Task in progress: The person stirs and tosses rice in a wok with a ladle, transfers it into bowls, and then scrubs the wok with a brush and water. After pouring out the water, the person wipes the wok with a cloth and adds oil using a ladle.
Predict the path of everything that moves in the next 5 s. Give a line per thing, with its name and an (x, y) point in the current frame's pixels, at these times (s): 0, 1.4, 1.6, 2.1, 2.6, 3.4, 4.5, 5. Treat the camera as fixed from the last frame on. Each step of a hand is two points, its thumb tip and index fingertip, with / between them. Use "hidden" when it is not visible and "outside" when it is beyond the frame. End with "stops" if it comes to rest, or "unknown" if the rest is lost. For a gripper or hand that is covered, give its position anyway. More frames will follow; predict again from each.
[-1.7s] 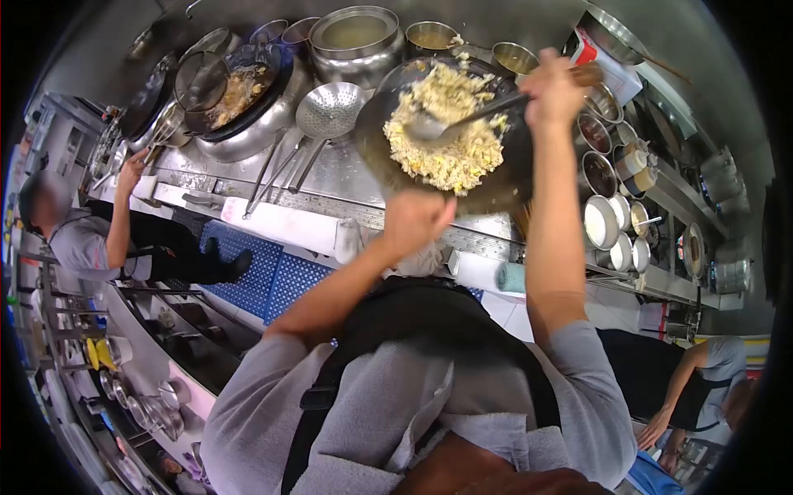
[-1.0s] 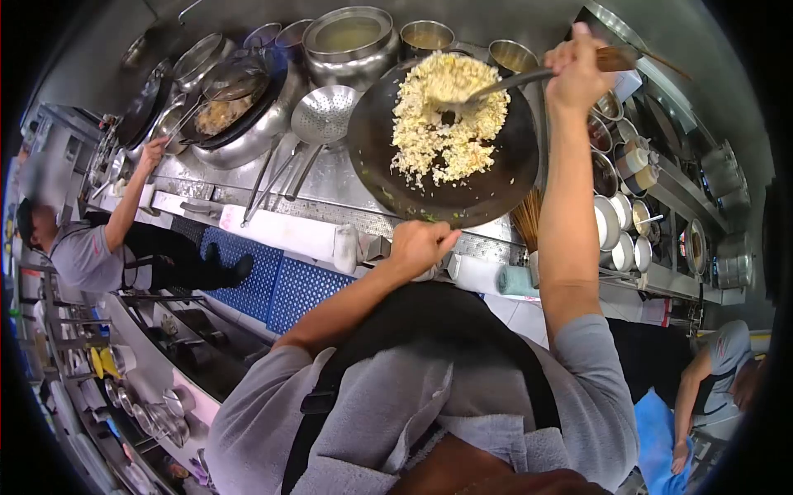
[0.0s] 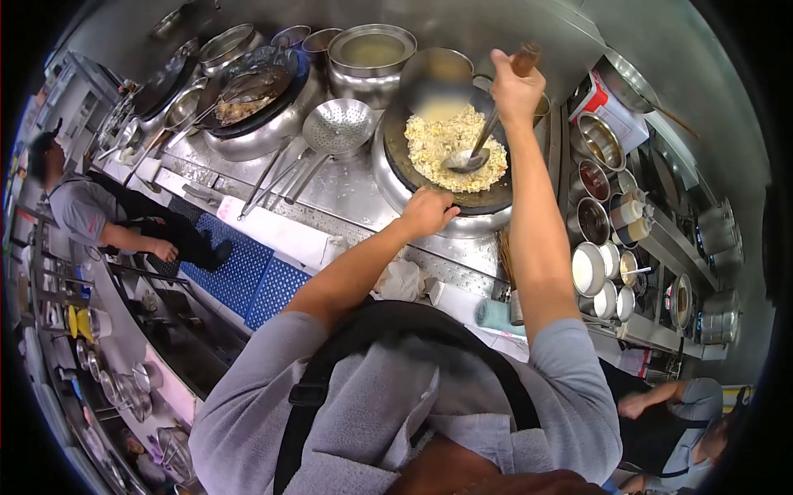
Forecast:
black wok: (451, 146) (451, 146) (453, 146) (446, 154) (438, 162) (447, 147) (456, 147) (459, 148)
metal ladle with wooden handle: (488, 126) (516, 118) (493, 130) (487, 141) (483, 130) (481, 132) (515, 137) (527, 141)
egg fried rice: (456, 148) (444, 147) (441, 147) (430, 170) (428, 152) (438, 150) (449, 146) (454, 145)
left hand: (457, 211)/(448, 207) (453, 207)/(444, 209) (455, 207)/(442, 210) (447, 224)/(430, 232) (444, 241)/(430, 246) (454, 205)/(444, 208) stops
right hand: (498, 55)/(499, 71) (541, 75)/(543, 92) (531, 63)/(536, 83) (519, 74)/(524, 97) (524, 72)/(527, 97) (504, 86)/(507, 103) (535, 82)/(538, 99) (571, 98)/(573, 116)

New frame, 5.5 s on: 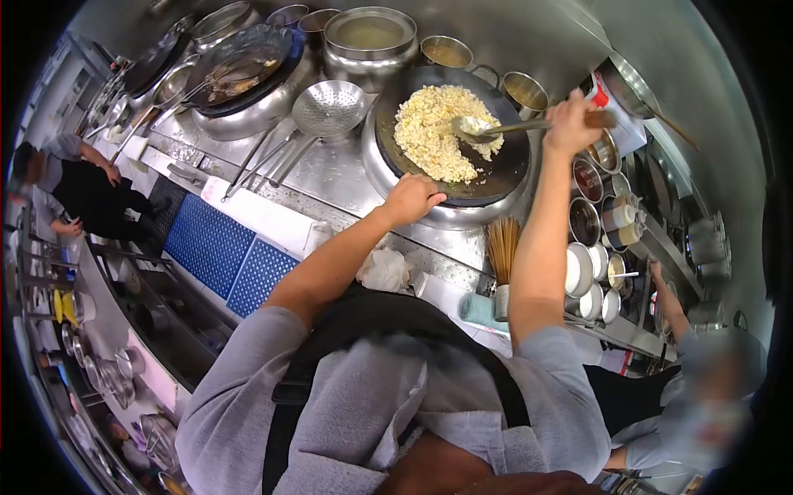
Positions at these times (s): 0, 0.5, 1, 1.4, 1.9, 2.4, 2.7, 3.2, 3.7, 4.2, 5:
black wok: (452, 136) (451, 135) (446, 138) (449, 145) (440, 153) (435, 166) (436, 157) (451, 138) stops
metal ladle with wooden handle: (527, 125) (502, 110) (498, 135) (509, 133) (507, 125) (532, 135) (529, 146) (472, 208) (451, 204) stops
egg fried rice: (444, 131) (443, 131) (439, 140) (438, 157) (448, 144) (455, 135) (449, 140) stops
left hand: (443, 199)/(434, 197) (443, 200)/(434, 199) (449, 212)/(432, 214) (440, 227)/(424, 232) (435, 247)/(416, 250) (427, 268)/(404, 271) (424, 244)/(405, 251) (443, 194)/(429, 198) (398, 212)/(397, 208) (344, 253)/(344, 256) (403, 234)/(401, 235)
right hand: (574, 90)/(572, 106) (530, 46)/(530, 64) (534, 70)/(534, 87) (554, 80)/(554, 106) (552, 80)/(547, 105) (592, 103)/(585, 135) (617, 148)/(598, 155) (473, 269)/(473, 264) (476, 169)/(478, 165) (472, 157)/(479, 158) (708, 282)/(702, 269)

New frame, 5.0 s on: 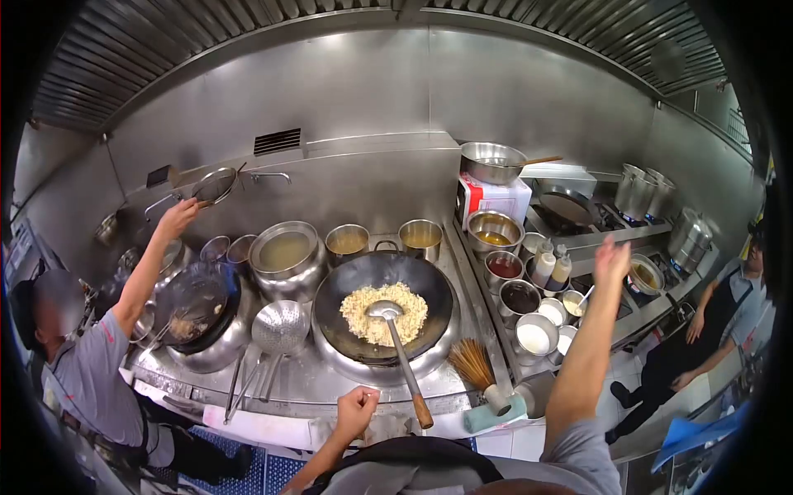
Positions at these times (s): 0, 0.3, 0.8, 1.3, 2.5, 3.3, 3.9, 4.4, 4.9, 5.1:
black wok: (383, 306) (383, 306) (389, 307) (387, 340) (374, 306) (374, 306) (398, 303) (395, 308) (397, 327) (400, 329)
metal ladle with wooden handle: (403, 359) (400, 359) (416, 353) (427, 354) (400, 301) (417, 274) (400, 282) (411, 278) (404, 289) (411, 301)
small white cloth: (320, 433) (320, 433) (320, 433) (320, 433) (320, 433) (301, 429) (363, 370) (368, 368) (370, 390) (364, 398)
egg fried rice: (383, 314) (383, 314) (388, 312) (381, 317) (378, 313) (380, 308) (380, 311) (387, 313) (376, 321) (377, 343)
left hand: (375, 398)/(375, 399) (386, 363)/(381, 363) (396, 357)/(385, 364) (405, 402)/(393, 414) (354, 375)/(347, 362) (302, 422)/(302, 413) (365, 351)/(370, 354) (361, 353)/(370, 356) (372, 381)/(375, 380) (370, 388)/(372, 386)
right hand: (627, 238)/(616, 236) (416, 395)/(419, 382) (431, 398)/(436, 389) (460, 381)/(452, 358) (410, 293)/(412, 295) (427, 225)/(429, 241) (409, 234)/(412, 249) (421, 231)/(426, 251) (409, 240)/(412, 260) (414, 249)/(420, 272)

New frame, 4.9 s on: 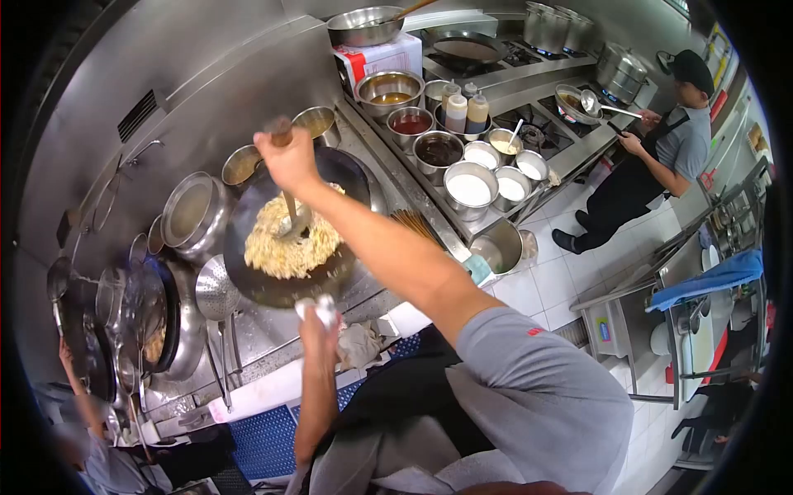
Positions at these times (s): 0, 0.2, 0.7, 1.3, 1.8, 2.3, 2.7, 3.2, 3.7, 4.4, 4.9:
black wok: (297, 238) (296, 240) (279, 253) (262, 317) (268, 289) (278, 253) (314, 211) (299, 226) (273, 247) (268, 285) (325, 392)
metal ladle with wooden handle: (289, 192) (291, 203) (218, 288) (253, 267) (277, 261) (346, 218) (344, 253) (374, 280) (343, 274) (362, 251) (383, 331)
small white cloth: (320, 309) (316, 322) (293, 323) (327, 369) (324, 328) (312, 294) (299, 285) (312, 276) (314, 290) (328, 326) (379, 386)
egg fried rice: (292, 235) (298, 258) (294, 263) (255, 296) (258, 280) (281, 257) (310, 224) (298, 226) (290, 261) (294, 278) (315, 353)
left hand: (312, 302)/(315, 299) (311, 312)/(312, 309) (287, 325)/(291, 324) (309, 358)/(311, 351) (309, 328)/(312, 322) (304, 294)/(305, 292) (301, 270)/(304, 270) (303, 267)/(309, 265) (296, 286)/(302, 286) (313, 321)/(313, 320) (387, 395)/(376, 389)
right hand: (257, 138)/(269, 158) (250, 146)/(270, 169) (186, 282)/(211, 295) (239, 196)/(260, 222) (264, 188)/(283, 213) (429, 174)/(414, 171) (378, 287)/(369, 261) (418, 303)/(401, 282) (415, 293)/(400, 273) (414, 302)/(405, 276) (447, 324)/(419, 318)

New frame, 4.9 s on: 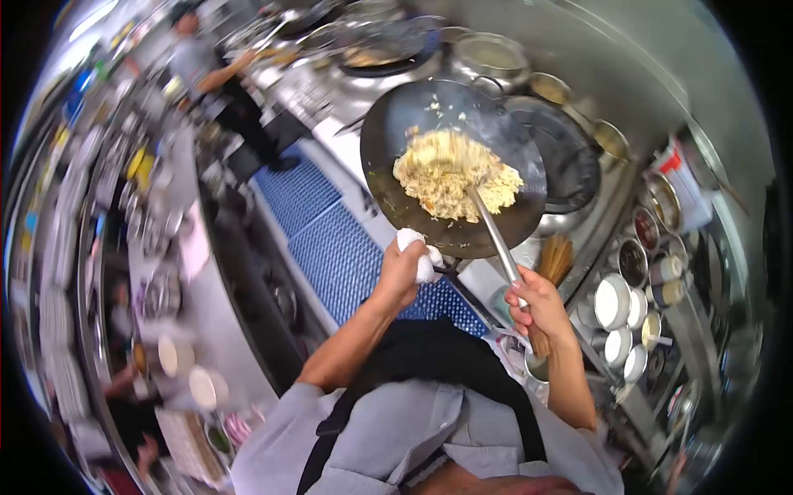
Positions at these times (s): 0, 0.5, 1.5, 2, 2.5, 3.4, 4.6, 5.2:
black wok: (454, 168) (286, 283) (205, 354) (206, 358) (205, 357) (234, 338) (224, 288) (271, 316)
metal ladle with wooden handle: (492, 233) (366, 293) (258, 329) (248, 337) (226, 345) (182, 357) (292, 284) (327, 315)
small white cloth: (420, 254) (309, 365) (252, 401) (252, 398) (251, 394) (273, 377) (283, 351) (302, 368)
egg fried rice: (455, 176) (298, 279) (213, 346) (211, 353) (205, 357) (247, 345) (217, 274) (273, 309)
left hand: (426, 254)/(428, 243) (310, 355)/(308, 349) (246, 395)/(244, 389) (246, 393)/(245, 388) (244, 392)/(243, 386) (267, 374)/(270, 366) (276, 345)/(269, 335) (296, 362)/(298, 357)
right hand: (514, 289)/(508, 265) (403, 337)/(397, 310) (294, 355)/(288, 333) (278, 351)/(272, 337) (249, 350)/(247, 345) (195, 355)/(188, 345) (325, 306)/(315, 284) (355, 328)/(348, 322)

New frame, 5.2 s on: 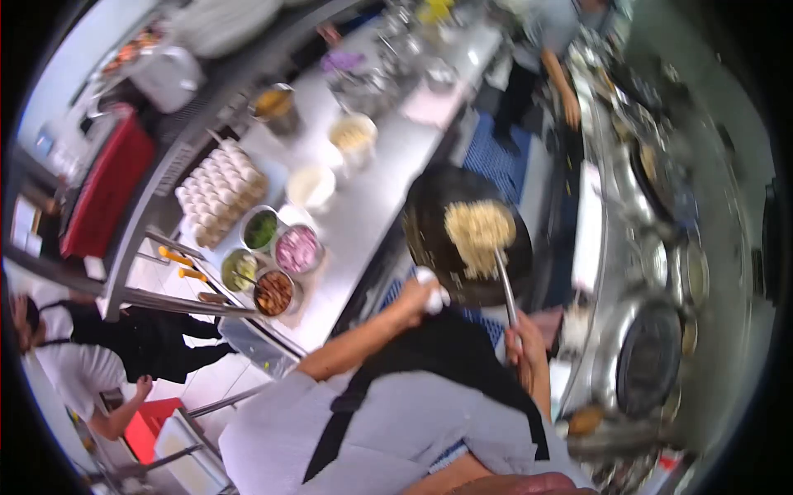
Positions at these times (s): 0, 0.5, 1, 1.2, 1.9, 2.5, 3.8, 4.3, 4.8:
black wok: (468, 235) (447, 218) (445, 234) (442, 241) (459, 207) (484, 212) (443, 220) (446, 222) (446, 226)
metal ladle with wooden handle: (507, 291) (467, 244) (354, 216) (354, 220) (458, 166) (502, 282) (396, 163) stops
small white cloth: (432, 291) (423, 280) (422, 289) (421, 294) (438, 255) (447, 265) (418, 277) (422, 278) (426, 282)
egg fried rice: (480, 235) (443, 206) (443, 223) (441, 237) (463, 221) (479, 215) (463, 247) (466, 235) (463, 248)
left hand: (437, 282)/(441, 280) (429, 274)/(433, 269) (427, 281)/(430, 279) (427, 285)/(429, 285) (442, 248)/(446, 252) (455, 261)/(456, 259) (423, 274)/(428, 270) (427, 272)/(428, 271) (431, 276)/(426, 274)
right hand: (516, 323)/(509, 311) (497, 290)/(483, 272) (384, 244)/(374, 224) (386, 246)/(378, 219) (485, 257)/(490, 221) (512, 313)/(505, 302) (416, 193)/(415, 172) (415, 194)/(410, 166) (404, 183)/(401, 169)

